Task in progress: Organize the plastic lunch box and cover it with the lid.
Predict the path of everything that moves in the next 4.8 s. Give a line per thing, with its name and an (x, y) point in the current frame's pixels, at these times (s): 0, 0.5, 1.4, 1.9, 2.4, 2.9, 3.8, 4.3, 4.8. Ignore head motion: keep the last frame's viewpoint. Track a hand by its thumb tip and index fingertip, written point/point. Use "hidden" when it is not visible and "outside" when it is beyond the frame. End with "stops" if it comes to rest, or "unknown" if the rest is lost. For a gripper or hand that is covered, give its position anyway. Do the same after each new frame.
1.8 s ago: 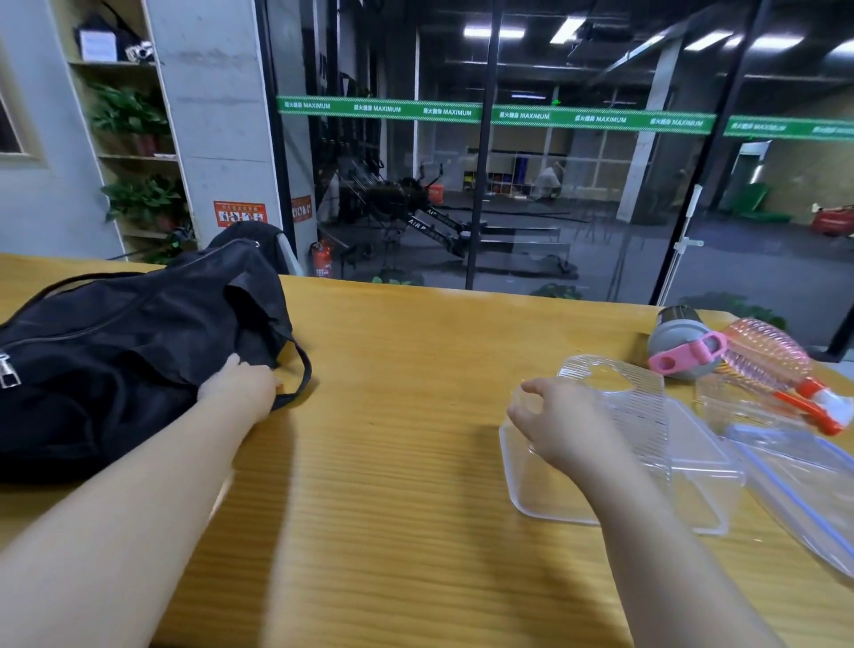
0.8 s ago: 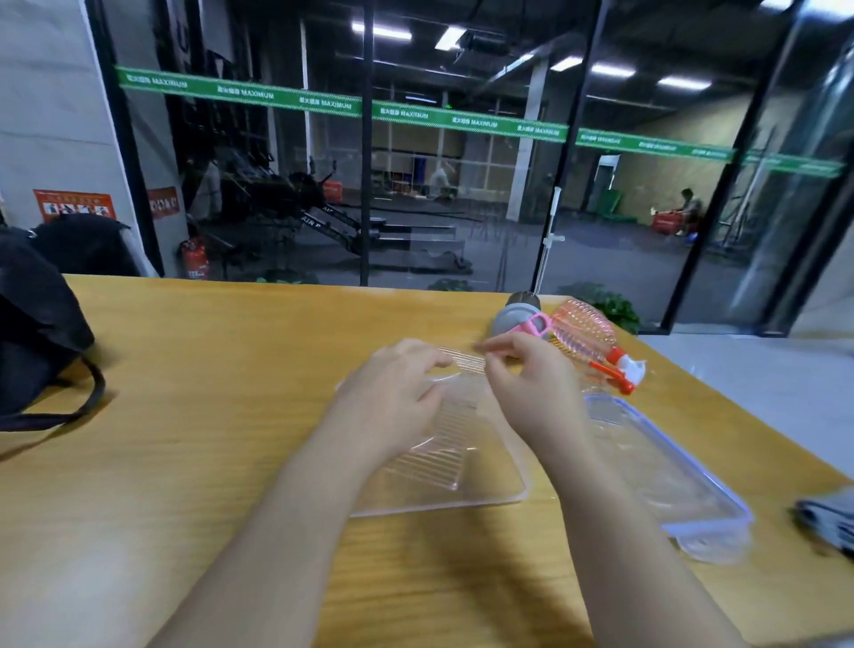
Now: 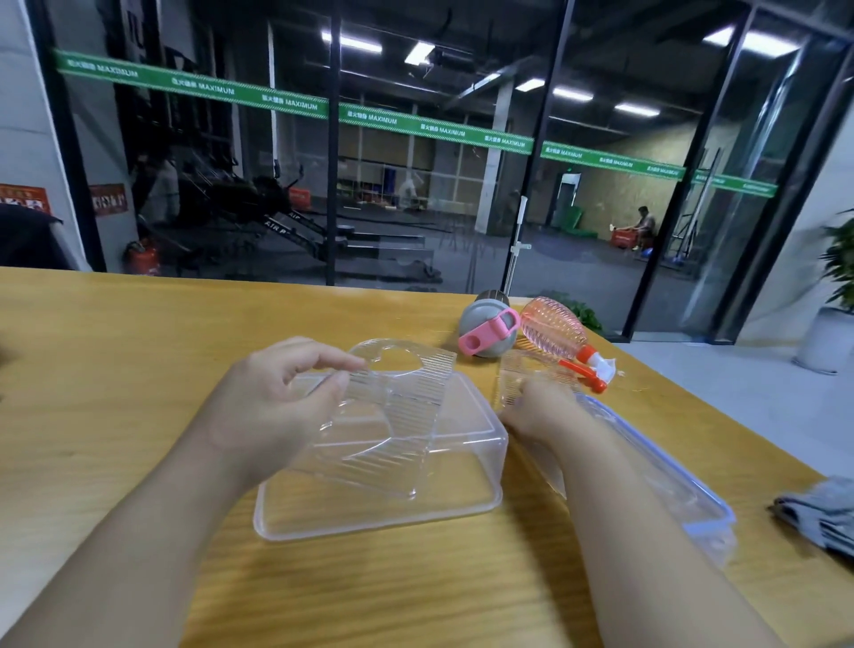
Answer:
clear ribbed plastic insert: (376, 417) (376, 417) (373, 413) (353, 399) (342, 401) (360, 400) (346, 376) (222, 323) (57, 435)
clear ribbed plastic insert: (531, 379) (547, 373) (441, 305) (428, 300) (385, 366) (379, 398) (351, 377) (226, 323) (62, 435)
left hand: (346, 372)/(369, 372) (354, 381)/(379, 372) (350, 408)/(347, 354) (335, 401)/(322, 342) (333, 365)/(324, 326) (345, 395)/(343, 347) (328, 401)/(325, 318) (187, 381)/(157, 301) (2, 489)/outside
right hand: (491, 412)/(516, 405) (537, 400)/(514, 368) (474, 320)/(449, 303) (483, 305)/(472, 287) (372, 417)/(352, 382) (407, 374)/(418, 349) (388, 382)/(393, 335) (391, 380)/(382, 370) (389, 385)/(377, 378)

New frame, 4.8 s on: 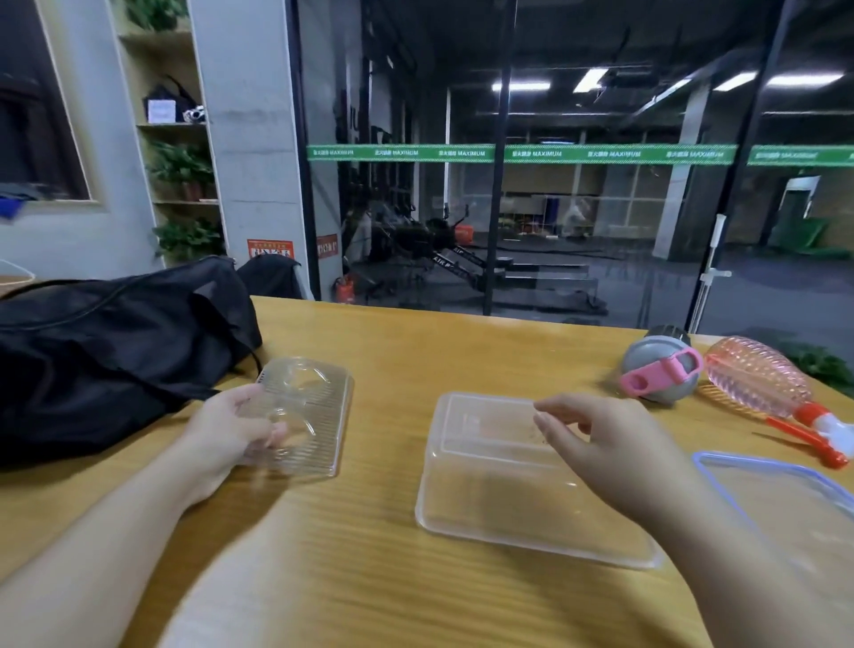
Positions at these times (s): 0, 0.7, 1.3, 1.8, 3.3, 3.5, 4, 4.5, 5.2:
clear ribbed plastic insert: (299, 414) (275, 411) (239, 409) (292, 396) stops
clear ribbed plastic insert: (302, 414) (278, 408) (242, 406) (293, 394) stops
clear plastic lunch box: (527, 477) (527, 477) (527, 477) (527, 477) (535, 358) (540, 356) (520, 366) (541, 378) (567, 404)
clear lid with blue rim: (787, 521) (787, 521) (787, 521) (787, 521) (787, 521) (787, 521) (787, 521) outside outside
left hand: (268, 445)/(267, 395) (321, 425)/(311, 408) (289, 399)/(298, 386) (487, 428)/(475, 351) (392, 325)/(460, 330) (464, 354)/(466, 354) (444, 363)/(448, 386) (456, 367)/(464, 393) (468, 368)/(487, 397)
right hand: (538, 412)/(526, 404) (536, 412)/(523, 404) (535, 410)/(525, 400) (608, 385)/(612, 377) (657, 352)/(652, 314) (664, 359)/(628, 372) (667, 457)/(711, 441) (702, 457)/(745, 435) (840, 634)/outside

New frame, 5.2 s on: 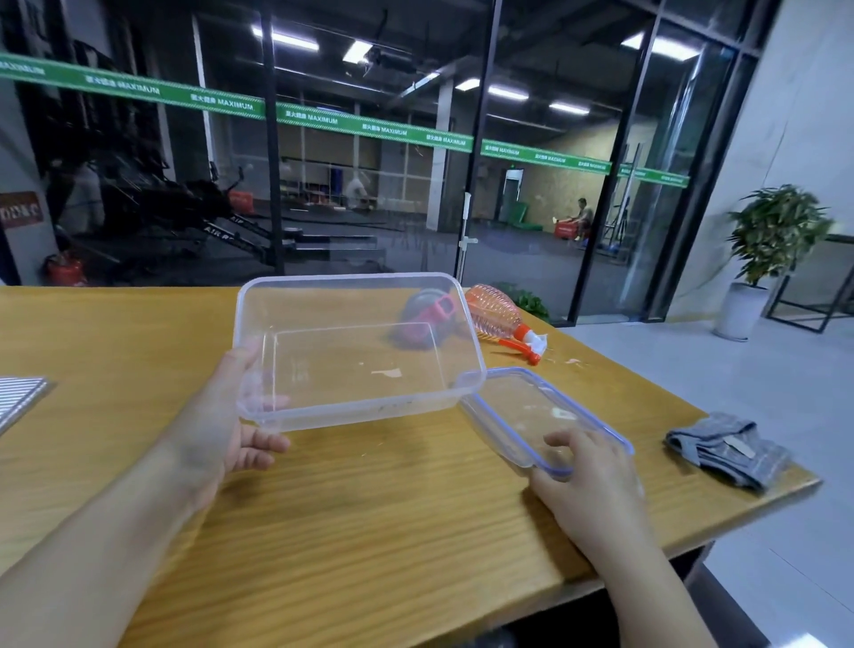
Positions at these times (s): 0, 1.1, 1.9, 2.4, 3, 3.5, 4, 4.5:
clear plastic lunch box: (358, 350) (334, 332) (330, 327) (323, 315) (213, 456) (202, 523) (183, 535) (183, 535)
clear lid with blue rim: (544, 420) (529, 382) (524, 354) (519, 352) (462, 373) (505, 392) (540, 397) (670, 423)
left hand: (255, 332)/(282, 362) (230, 328)/(259, 343) (222, 326)/(254, 343) (206, 308)/(237, 331) (7, 411)/(32, 430) outside (360, 344)/(317, 313) (506, 418)/(506, 397)
right hand: (536, 461)/(545, 428) (586, 418)/(572, 394) (562, 349)/(558, 338) (579, 363)/(563, 352) (533, 370)/(522, 368) (577, 394)/(565, 388) (598, 408)/(604, 394) (649, 415)/(687, 381)

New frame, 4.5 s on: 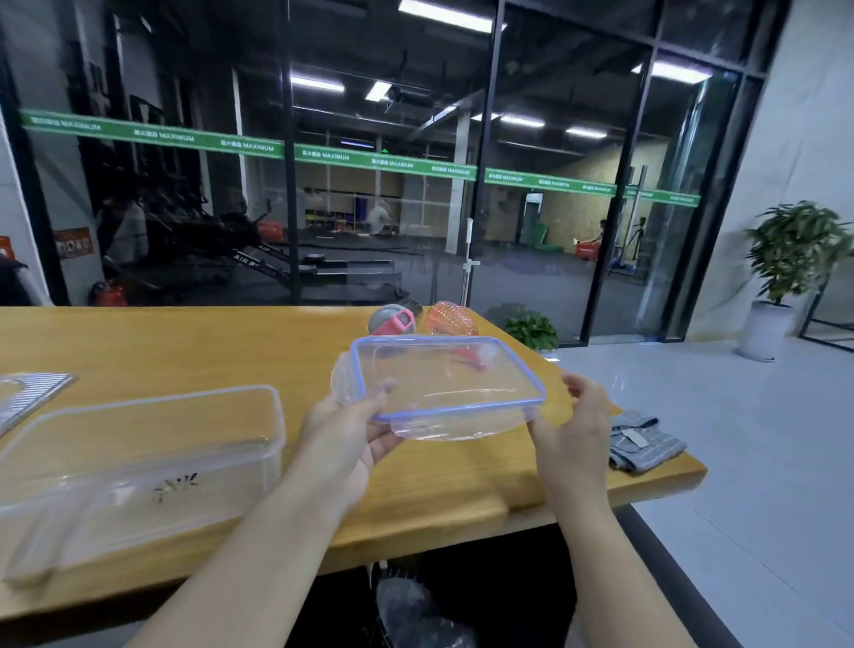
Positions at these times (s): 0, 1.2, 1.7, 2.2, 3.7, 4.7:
clear lid with blue rim: (440, 383) (427, 323) (433, 347) (426, 333) (395, 385) (144, 402)
gray striped cloth: (643, 442) (503, 404) (465, 398) (448, 400) (590, 437) (590, 437)
left hand: (387, 397)/(387, 381) (379, 370)/(370, 342) (383, 402)/(370, 381) (389, 391)/(375, 378) (341, 413)/(333, 400) (4, 439)/(19, 403)
right hand: (529, 404)/(560, 375) (556, 389)/(517, 366) (492, 386)/(463, 375) (450, 407)/(430, 392) (517, 372)/(494, 361) (239, 419)/(259, 380)

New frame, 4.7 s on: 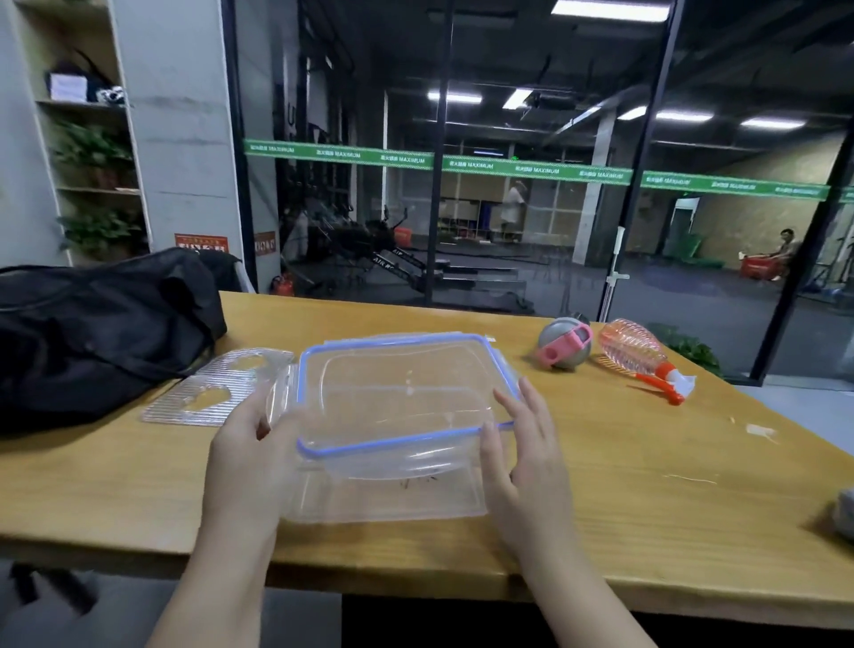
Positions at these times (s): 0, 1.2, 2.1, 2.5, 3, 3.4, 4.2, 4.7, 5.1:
clear lid with blue rim: (400, 394) (388, 416) (384, 424) (386, 421) (390, 420) (394, 422) (401, 426) (401, 425) (393, 421)
left hand: (307, 410)/(317, 381) (315, 457)/(323, 411) (336, 487)/(343, 430) (339, 468)/(338, 439) (322, 430)/(336, 427) (379, 368)/(365, 352) (396, 374)/(366, 388) (384, 374)/(371, 372) (339, 390)/(318, 370)
right hand: (483, 424)/(485, 386) (468, 452)/(468, 416) (450, 471)/(449, 425) (456, 463)/(452, 422) (473, 451)/(462, 418) (415, 369)/(412, 348) (421, 368)/(433, 397) (435, 369)/(433, 374) (434, 395)/(461, 363)

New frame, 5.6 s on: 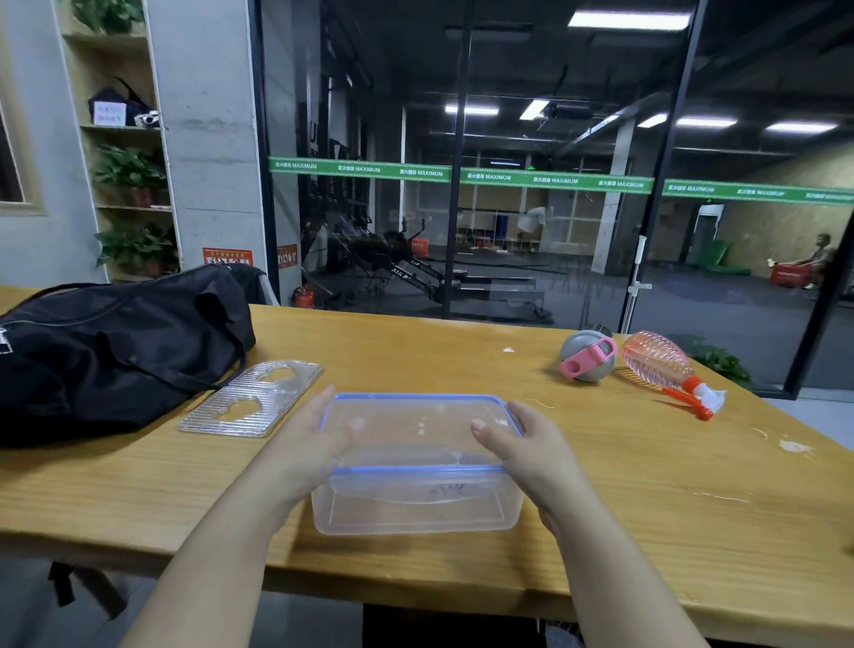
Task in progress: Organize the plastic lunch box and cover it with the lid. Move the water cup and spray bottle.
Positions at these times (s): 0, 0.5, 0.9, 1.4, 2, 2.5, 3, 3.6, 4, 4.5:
clear plastic lunch box: (418, 470) (417, 471) (417, 471) (417, 473) (405, 442) (357, 387) (280, 340) (245, 376) stops
clear lid with blue rim: (418, 434) (418, 435) (418, 434) (418, 434) (406, 421) (357, 372) (278, 328) (244, 351) stops
left hand: (363, 413)/(332, 372) (362, 422)/(344, 370) (350, 426)/(336, 382) (347, 416)/(334, 397) (345, 432)/(333, 392) (326, 412)/(298, 378) (310, 378)/(244, 341) (259, 400)/(198, 359) (289, 406)/(235, 354) (427, 379)/(389, 329)
right hand: (471, 411)/(503, 386) (473, 418)/(497, 393) (476, 422)/(489, 398) (483, 425)/(474, 419) (488, 411)/(479, 387) (455, 377)/(454, 359) (443, 400)/(442, 381) (449, 401)/(448, 382) (449, 399)/(448, 383) (486, 389)/(485, 379)

